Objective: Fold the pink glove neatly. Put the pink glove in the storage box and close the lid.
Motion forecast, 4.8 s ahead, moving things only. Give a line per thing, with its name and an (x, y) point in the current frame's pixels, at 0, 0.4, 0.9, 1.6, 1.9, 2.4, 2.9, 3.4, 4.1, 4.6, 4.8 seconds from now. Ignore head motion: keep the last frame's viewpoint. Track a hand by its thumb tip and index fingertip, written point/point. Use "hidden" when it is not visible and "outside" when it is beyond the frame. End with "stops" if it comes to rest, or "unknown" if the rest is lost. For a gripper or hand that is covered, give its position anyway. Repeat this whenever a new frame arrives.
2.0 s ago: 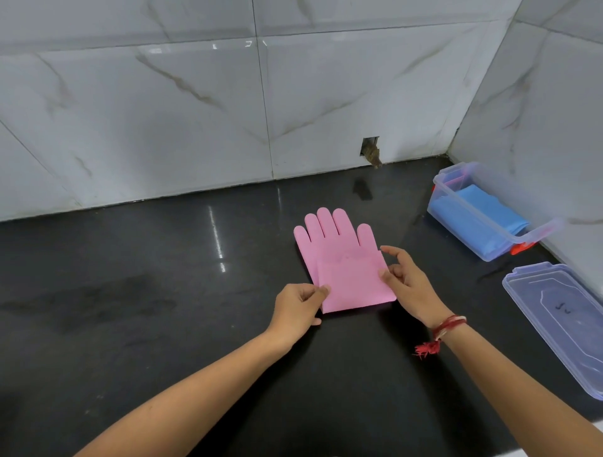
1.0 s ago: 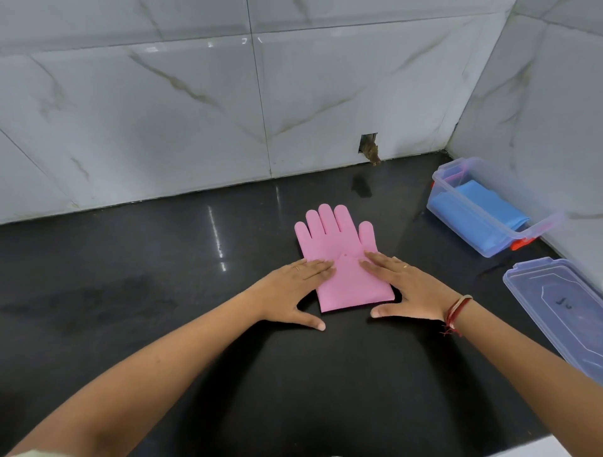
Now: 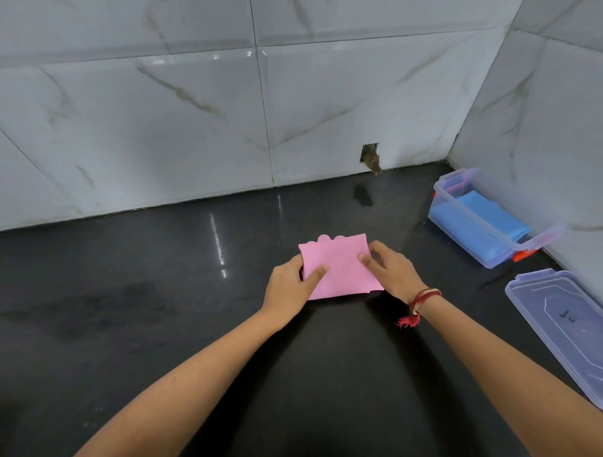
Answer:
pink rubber glove: (339, 268) (344, 266) (338, 266) (339, 279) (352, 261) (489, 190) (486, 204) (483, 215) (478, 220) (495, 216) (485, 208)
left hand: (326, 264)/(316, 261) (325, 265)/(329, 236) (337, 269)/(335, 242) (322, 273)/(308, 275) (341, 244)/(333, 240) (482, 166)/(466, 167) (473, 183)/(466, 177) (466, 185)/(462, 188) (482, 201)/(480, 203) (499, 207)/(507, 195) (529, 272)/(536, 265)
right hand: (360, 253)/(368, 261) (364, 255)/(372, 227) (345, 266)/(349, 243) (361, 269)/(359, 275) (371, 267)/(363, 267) (519, 197)/(517, 192) (517, 208)/(513, 208) (505, 221)/(522, 216) (492, 214)/(483, 207) (508, 215)/(513, 192) (542, 276)/(541, 250)

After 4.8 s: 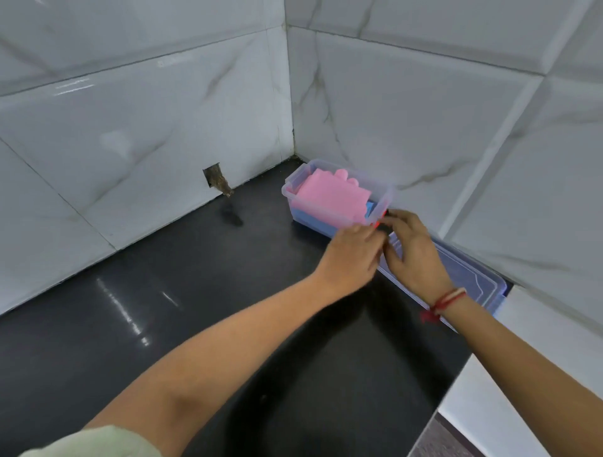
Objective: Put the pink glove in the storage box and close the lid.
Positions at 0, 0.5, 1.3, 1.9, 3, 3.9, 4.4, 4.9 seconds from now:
clear plastic box lid: (450, 276) (446, 277) (338, 291) (330, 192) (341, 190) stops
left hand: (376, 247)/(380, 237) (392, 279)/(392, 279) (316, 262)/(301, 263) (289, 173)/(286, 170) (297, 163)/(291, 175) (309, 168)/(289, 187) (305, 173)/(300, 169) (363, 202)/(337, 180)
right hand: (387, 244)/(379, 222) (429, 306)/(425, 296) (380, 302)/(384, 306) (380, 174)/(380, 179) (377, 186)/(385, 188) (379, 190)/(390, 188) (377, 190)/(389, 186) (369, 195)/(370, 210)

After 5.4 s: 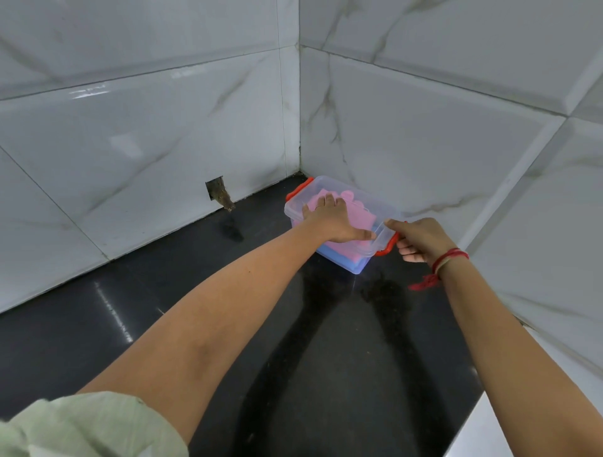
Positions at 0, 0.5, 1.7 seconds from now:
left hand: (373, 234)/(342, 197) (371, 234)/(344, 194) (344, 222)/(328, 193)
right hand: (385, 219)/(394, 239) (388, 218)/(401, 232) (357, 230)/(368, 215)

